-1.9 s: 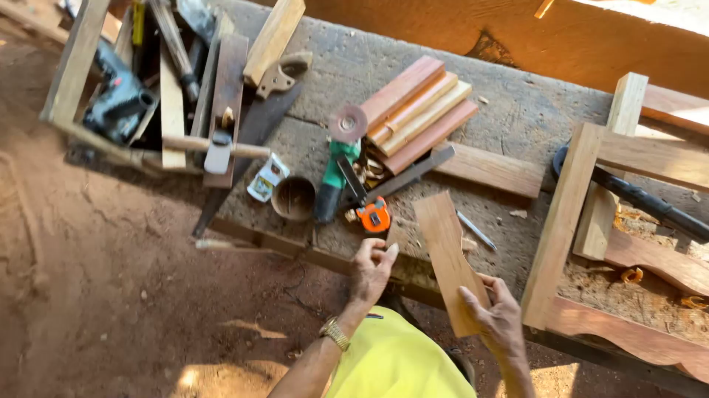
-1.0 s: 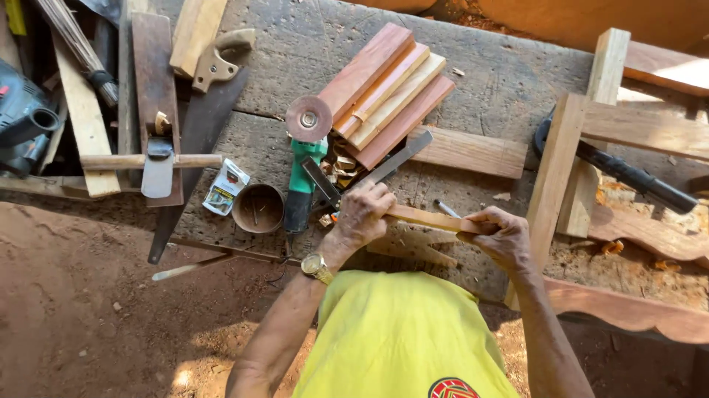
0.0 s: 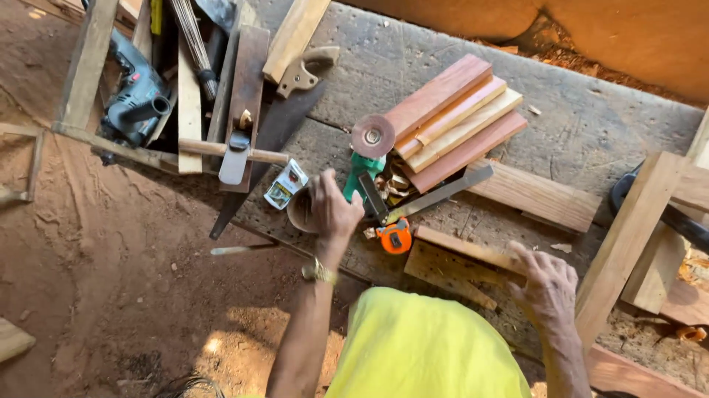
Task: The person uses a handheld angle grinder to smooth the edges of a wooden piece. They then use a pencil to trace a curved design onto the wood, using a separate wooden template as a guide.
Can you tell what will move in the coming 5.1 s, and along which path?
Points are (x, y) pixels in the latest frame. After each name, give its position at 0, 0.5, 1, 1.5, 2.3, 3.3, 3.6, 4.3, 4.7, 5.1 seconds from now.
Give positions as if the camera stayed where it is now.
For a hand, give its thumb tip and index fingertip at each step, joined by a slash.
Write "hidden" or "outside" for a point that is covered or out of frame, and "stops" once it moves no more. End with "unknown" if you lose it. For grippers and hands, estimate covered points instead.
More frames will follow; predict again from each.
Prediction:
curved wooden template piece: (471, 251) (488, 236) (488, 236) (488, 236) (488, 236) (479, 236) (475, 229) (472, 225) (480, 226) (474, 225)
green angle grinder: (363, 168) (365, 159) (466, 278) outside outside (508, 312) (502, 309) (502, 302) (540, 328) (508, 304)
left hand: (351, 191)/(336, 173) (365, 191)/(346, 177) (443, 324)/(452, 292) outside outside (461, 246)/(466, 238) stops
right hand: (513, 283)/(515, 244) (565, 325)/(595, 330) (476, 290)/(481, 261) outside outside (474, 315)/(523, 311) (469, 315)/(518, 309) (476, 307)/(520, 309) (504, 326)/(561, 332) (478, 310)/(523, 311)

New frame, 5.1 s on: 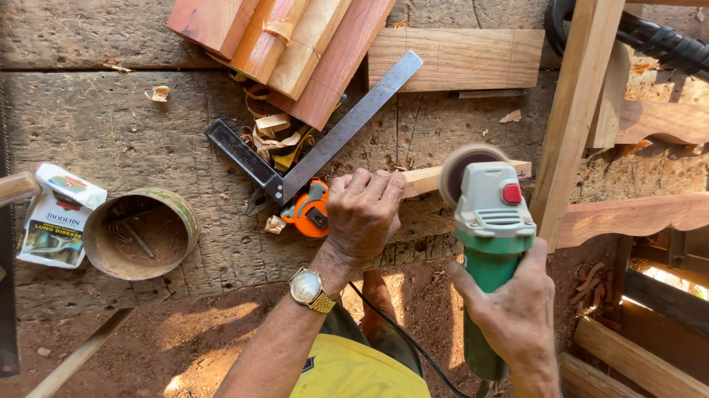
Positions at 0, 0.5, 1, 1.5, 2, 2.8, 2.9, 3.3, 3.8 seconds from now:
curved wooden template piece: (430, 180) (427, 181) (426, 178) (420, 180) (419, 179) (421, 179) (422, 179) (418, 179) (415, 180)
green angle grinder: (492, 256) (492, 249) (536, 270) (482, 261) (501, 261) (515, 258) (525, 267) (491, 255) (477, 252)
left hand: (394, 185)/(398, 170) (394, 185)/(395, 171) (388, 186)/(393, 170) (386, 184)/(390, 170) (384, 188)/(388, 169) stops
right hand: (451, 271)/(505, 247) (456, 258)/(510, 241) (492, 277)/(563, 258) (444, 278)/(495, 244) (468, 272)/(522, 257) (475, 269)/(538, 250) (480, 275)/(552, 256) (452, 267)/(512, 245) (447, 269)/(497, 240)

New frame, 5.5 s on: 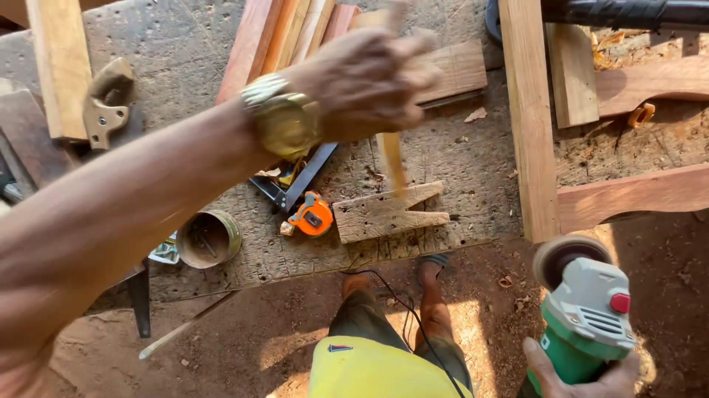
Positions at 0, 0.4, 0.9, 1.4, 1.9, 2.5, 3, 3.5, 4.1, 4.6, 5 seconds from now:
curved wooden template piece: (390, 149) (362, 191) (349, 204) (341, 206) (338, 207) (337, 208) (333, 208) stops
green angle grinder: (578, 343) (526, 301) (465, 276) (439, 267) (428, 261) (455, 264) (435, 253) (447, 253) (449, 248) (441, 254) (447, 256)
left hand: (388, 80)/(377, 85) (348, 200)/(343, 180) (327, 227)/(322, 206) (315, 244)/(310, 218) (319, 243)/(311, 220) (313, 248)/(308, 221) (314, 247)/(307, 223) (313, 246)/(306, 223) (315, 245)/(305, 224) (312, 247)/(300, 223) (305, 243)/(299, 223)
right hand: (533, 348)/(607, 326) (486, 313)/(547, 275) (430, 298)/(465, 246) (414, 292)/(442, 249) (407, 288)/(429, 244) (425, 285)/(465, 238) (410, 277)/(440, 238) (415, 278)/(449, 220) (419, 271)/(452, 225) (415, 279)/(443, 233) (420, 279)/(446, 233)

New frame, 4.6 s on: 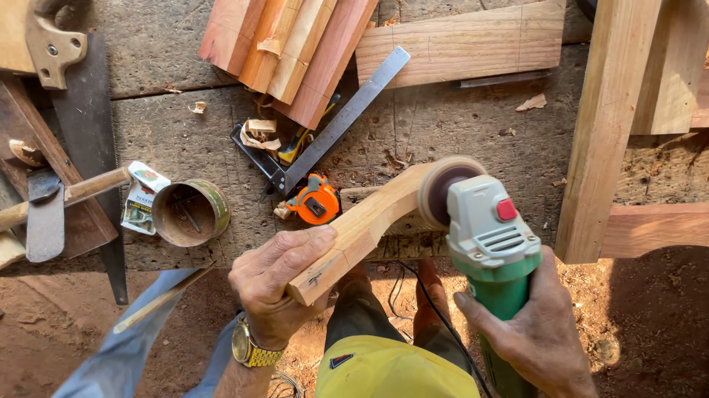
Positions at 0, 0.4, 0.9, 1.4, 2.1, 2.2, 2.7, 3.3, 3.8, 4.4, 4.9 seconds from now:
curved wooden template piece: (371, 221) (370, 223) (370, 223) (370, 224) (369, 226) (368, 226) (349, 234) (404, 229) (458, 177) (399, 253) (391, 254)
green angle grinder: (497, 280) (504, 283) (508, 284) (519, 281) (527, 281) (527, 285) (543, 346) (531, 387) outside (529, 380) (514, 351)
left hand: (343, 272)/(330, 241) (334, 261)/(329, 240) (333, 260)/(328, 241) (334, 257)/(327, 242) (330, 262)/(322, 245) (331, 263)/(318, 244) (313, 286)/(308, 280) (386, 288)/(367, 237) (417, 155)/(397, 160) (360, 262)/(345, 269) (350, 263)/(349, 263)
right hand: (460, 305)/(502, 251) (467, 308)/(506, 252) (470, 305)/(511, 249) (475, 305)/(520, 243) (487, 306)/(534, 233) (489, 310)/(533, 240) (503, 367)/(549, 304) outside/(541, 353) outside/(600, 382) (485, 385)/(558, 344) (468, 363)/(538, 330)

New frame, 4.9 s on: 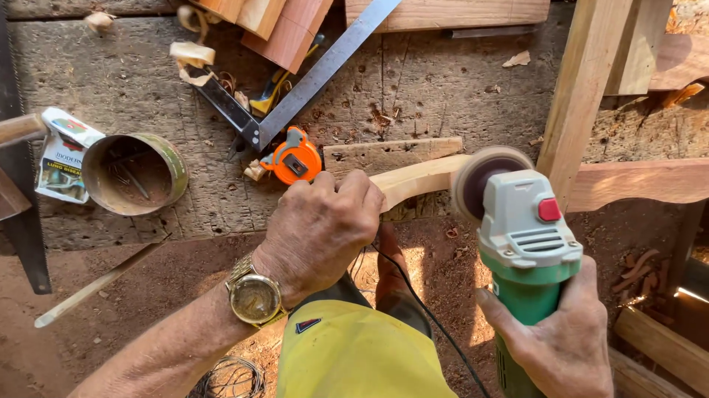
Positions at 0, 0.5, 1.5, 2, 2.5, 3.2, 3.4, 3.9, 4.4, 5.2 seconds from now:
curved wooden template piece: (404, 185) (405, 184) (402, 181) (403, 181) (405, 184) (381, 179) (376, 176) (374, 188) (410, 161) (412, 172)
green angle grinder: (530, 282) (531, 271) (511, 273) (505, 263) (538, 265) (605, 315) (649, 365) (682, 396) outside outside
left hand: (355, 201)/(354, 199) (353, 200)/(353, 204) (355, 201)/(355, 203) (356, 201)/(356, 201) (357, 202)/(355, 202) (342, 213)/(335, 180) (332, 219)/(319, 186) (332, 221)/(322, 179) (367, 149)/(344, 135) outside
right hand: (484, 302)/(550, 258) (484, 293)/(549, 252) (469, 294)/(529, 255) (464, 290)/(519, 251) (486, 293)/(549, 241) (535, 319)/(600, 255) (557, 339)/(616, 272) (569, 339)/(630, 287) (562, 395)/(665, 338) (318, 309)/(328, 248)

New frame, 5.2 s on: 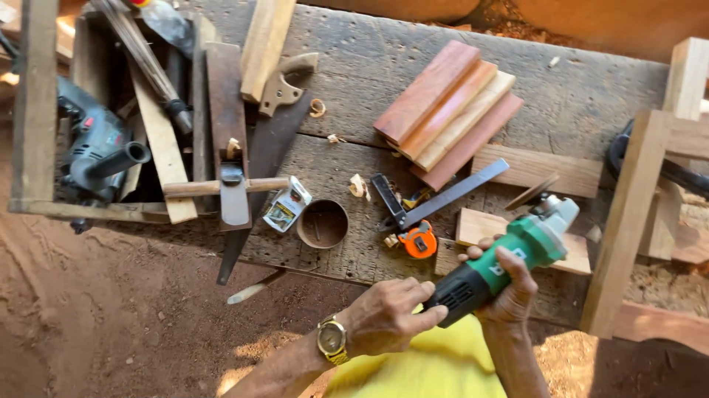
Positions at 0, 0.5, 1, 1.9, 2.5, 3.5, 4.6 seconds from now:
curved wooden template piece: (498, 232) (498, 232) (498, 232) (498, 232) (498, 232) (521, 254) (553, 255)
green angle grinder: (510, 256) (368, 245) (335, 121) (330, 132) (367, 133) stops
metal try square with black handle: (446, 197) (446, 197) (446, 197) (446, 197) (472, 188) (406, 172) (406, 172)
gray pencil: (557, 189) (557, 189) hidden hidden hidden (564, 150) (618, 268)
flat rectangular wooden plank: (537, 171) (537, 171) (537, 171) (537, 171) (537, 171) (533, 190) (568, 217)
left hand: (431, 316)/(439, 309) (368, 308)/(376, 278) (318, 164)/(309, 147) (333, 167)/(300, 148) (471, 220)/(474, 201) (475, 258)/(495, 219) (490, 232)/(517, 226)
right hand: (503, 255)/(502, 238) (374, 240)/(365, 230) (501, 277)/(514, 264) (549, 222)/(546, 209) (551, 223)/(552, 216) (553, 216)/(566, 166) (595, 285)/(607, 266)

